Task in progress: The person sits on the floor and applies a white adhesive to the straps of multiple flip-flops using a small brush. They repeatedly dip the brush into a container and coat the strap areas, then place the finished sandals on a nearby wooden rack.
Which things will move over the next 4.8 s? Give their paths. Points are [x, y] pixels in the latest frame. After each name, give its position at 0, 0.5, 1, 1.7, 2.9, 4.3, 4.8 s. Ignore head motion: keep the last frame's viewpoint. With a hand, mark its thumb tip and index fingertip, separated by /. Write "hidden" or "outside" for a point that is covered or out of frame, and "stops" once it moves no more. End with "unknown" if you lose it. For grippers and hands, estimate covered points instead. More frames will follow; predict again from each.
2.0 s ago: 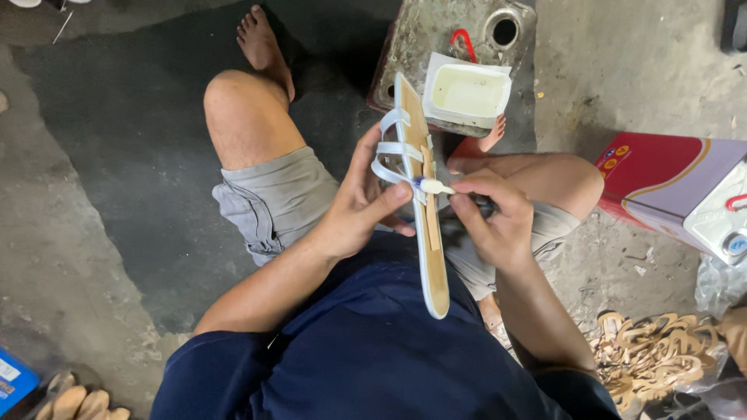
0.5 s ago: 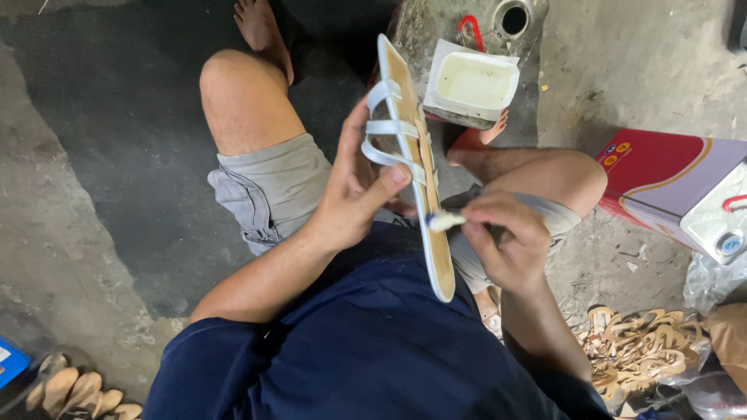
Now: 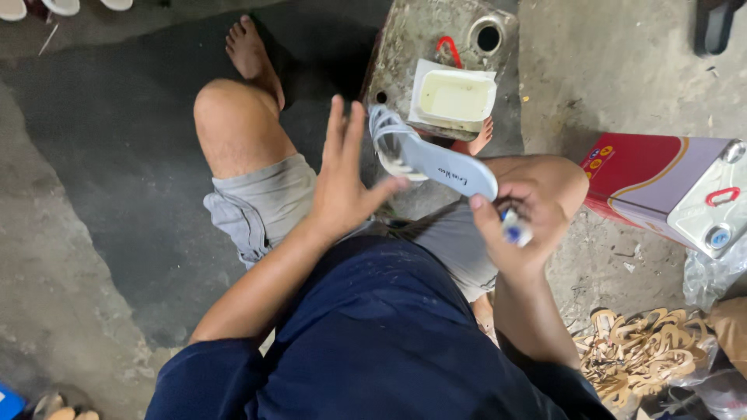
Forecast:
white and blue glue toothbrush: [514, 229] [493, 118] [507, 147] [438, 204] [451, 175] [464, 200] [456, 228]
pale blue strappy sandal: [432, 157] [401, 141] [375, 158] [402, 180] [420, 189] [428, 193] [422, 189]
left hand: [397, 172]/[368, 109] [407, 193]/[378, 119] [398, 194]/[370, 132] [402, 188]/[391, 190] [419, 240]/[418, 164] [416, 250]/[425, 148] [407, 240]/[417, 145]
right hand: [474, 196]/[493, 192] [497, 129]/[502, 116] [505, 146]/[501, 136] [438, 207]/[439, 195] [456, 185]/[460, 169] [469, 205]/[471, 196] [465, 224]/[464, 216]

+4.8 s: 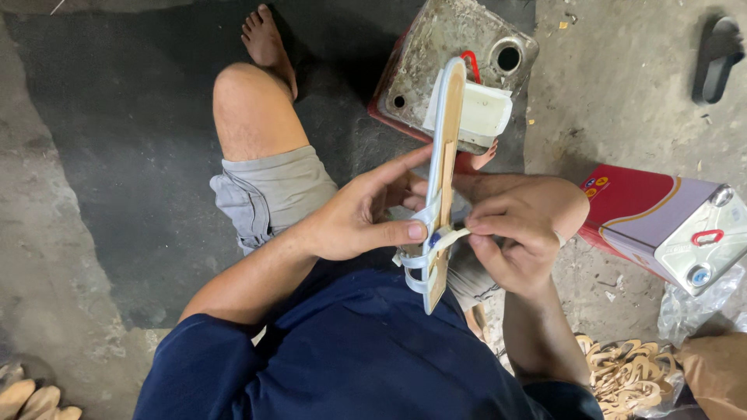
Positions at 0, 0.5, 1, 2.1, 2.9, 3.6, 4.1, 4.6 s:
white and blue glue toothbrush: [465, 232] [464, 224] [518, 183] [458, 195] [461, 216] [454, 229] [502, 204] [632, 4]
pale blue strappy sandal: [440, 189] [439, 189] [424, 170] [434, 152] [437, 157] [433, 154] [408, 190] outside
left hand: [421, 237]/[437, 147] [420, 226]/[437, 144] [402, 186]/[414, 147] [414, 206]/[419, 185] [415, 210]/[422, 190] [407, 204]/[416, 185] [376, 136]/[420, 163] [369, 91]/[379, 97]
right hand: [473, 229]/[475, 221] [469, 223]/[473, 217] [522, 192]/[520, 182] [462, 201]/[465, 192] [465, 217]/[470, 210] [460, 231]/[462, 224] [448, 230]/[495, 193] [548, 70]/outside

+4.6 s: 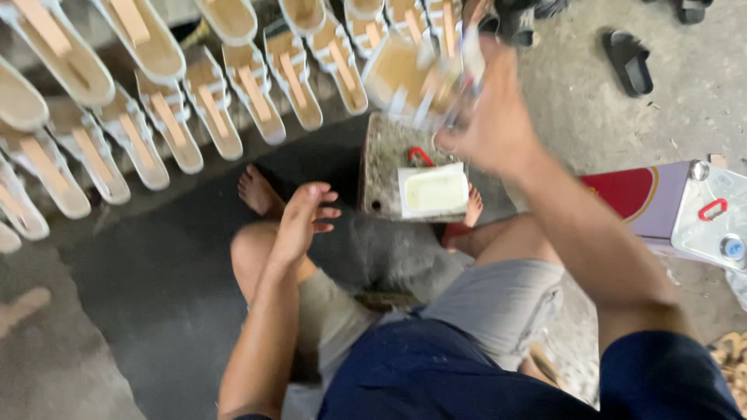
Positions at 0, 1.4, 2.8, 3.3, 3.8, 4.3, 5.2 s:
white and blue glue toothbrush: [472, 76] outside [415, 238] [400, 257] [402, 264] [400, 271] [400, 270]
pale blue strappy sandal: hidden outside [349, 247] [352, 239] [355, 244] [359, 246] [376, 289]
left hand: [317, 192]/[329, 191] [330, 183]/[320, 159] [368, 276]/[323, 240] [372, 278]/[362, 273] [375, 283]/[362, 282] [377, 287]/[362, 282] [389, 330]/[352, 274]
right hand: [440, 134]/[467, 59] outside [423, 244]/[417, 233] [407, 260]/[405, 253] [410, 265]/[407, 257] [404, 274]/[403, 266] [407, 271]/[407, 266]

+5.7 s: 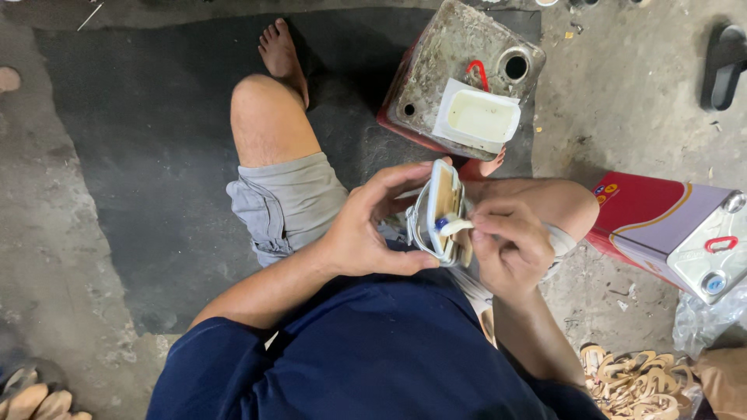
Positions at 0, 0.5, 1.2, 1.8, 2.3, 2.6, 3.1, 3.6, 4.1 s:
white and blue glue toothbrush: [469, 224] [473, 231] [475, 233] [482, 239] [473, 219] [470, 216] [466, 236] [451, 205] [517, 138]
pale blue strappy sandal: [442, 215] [445, 237] [443, 243] [443, 245] [418, 232] [424, 235] [424, 236] [408, 232] [402, 220]
left hand: [430, 265]/[430, 167] [424, 270]/[439, 163] [421, 254]/[436, 155] [418, 247]/[434, 153] [397, 188]/[428, 144] [408, 216]/[435, 158] [410, 219]/[433, 164] [374, 199]/[406, 164] [378, 199]/[404, 154]
right hand: [474, 224]/[479, 219] [480, 228]/[483, 222] [477, 225]/[481, 223] [493, 230]/[495, 228] [479, 218]/[483, 213] [474, 220]/[480, 215] [477, 230]/[480, 227] [458, 215]/[457, 204] [513, 142]/[515, 129]

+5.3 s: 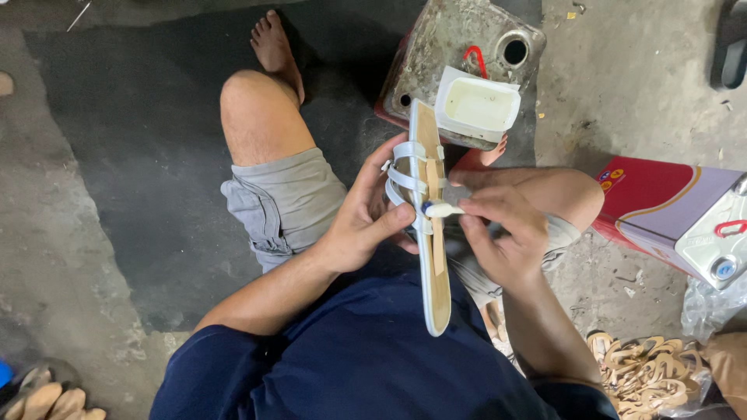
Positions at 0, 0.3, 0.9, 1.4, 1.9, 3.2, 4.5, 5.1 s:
white and blue glue toothbrush: [460, 210] [464, 200] [468, 220] [463, 221] [472, 231] [507, 128] [453, 216] [450, 230]
pale blue strappy sandal: [428, 216] [429, 220] [430, 211] [426, 201] [426, 202] [411, 130] [419, 178] [410, 168]
left hand: [410, 210]/[400, 136] [417, 221]/[405, 144] [415, 229]/[399, 143] [411, 217]/[390, 131] [410, 211]/[390, 127] [416, 174]/[386, 116] [413, 187]/[409, 183] [411, 179]/[400, 152]
right hand: [465, 211]/[465, 201] [476, 205]/[476, 194] [470, 220]/[473, 210] [468, 220]/[470, 211] [479, 226]/[481, 219] [509, 132]/[516, 119] [454, 220]/[456, 209] [451, 237]/[456, 227]

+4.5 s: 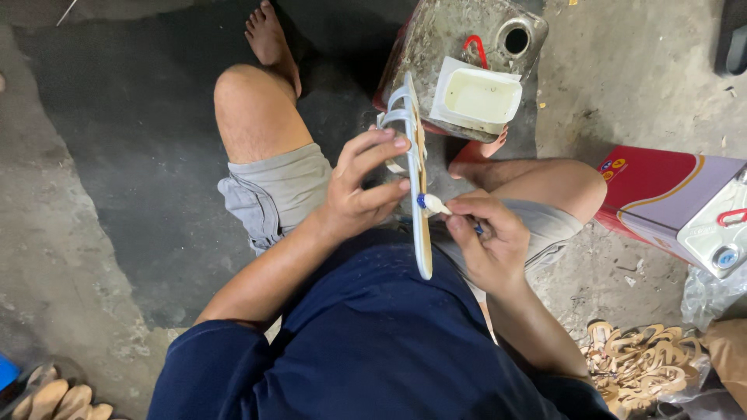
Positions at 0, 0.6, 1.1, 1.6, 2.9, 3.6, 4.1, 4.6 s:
white and blue glue toothbrush: [451, 213] [447, 228] [484, 151] [482, 172] [461, 200] [466, 233] [531, 116] [459, 194]
pale blue strappy sandal: [416, 175] [406, 165] [432, 191] [426, 209] [414, 193] [422, 176] [391, 140] [415, 136]
left hand: [409, 184]/[405, 181] [407, 176]/[395, 149] [416, 226]/[431, 166] [412, 235]/[436, 161] [399, 204]/[418, 127] [403, 200]/[410, 128] [363, 145]/[385, 148] [402, 202]/[406, 171]
right hand: [451, 218]/[453, 206] [449, 235]/[453, 225] [484, 167]/[494, 151] [482, 179]/[488, 171] [468, 201]/[471, 198] [473, 229]/[473, 222] [511, 109]/[509, 104] [463, 199]/[464, 187]

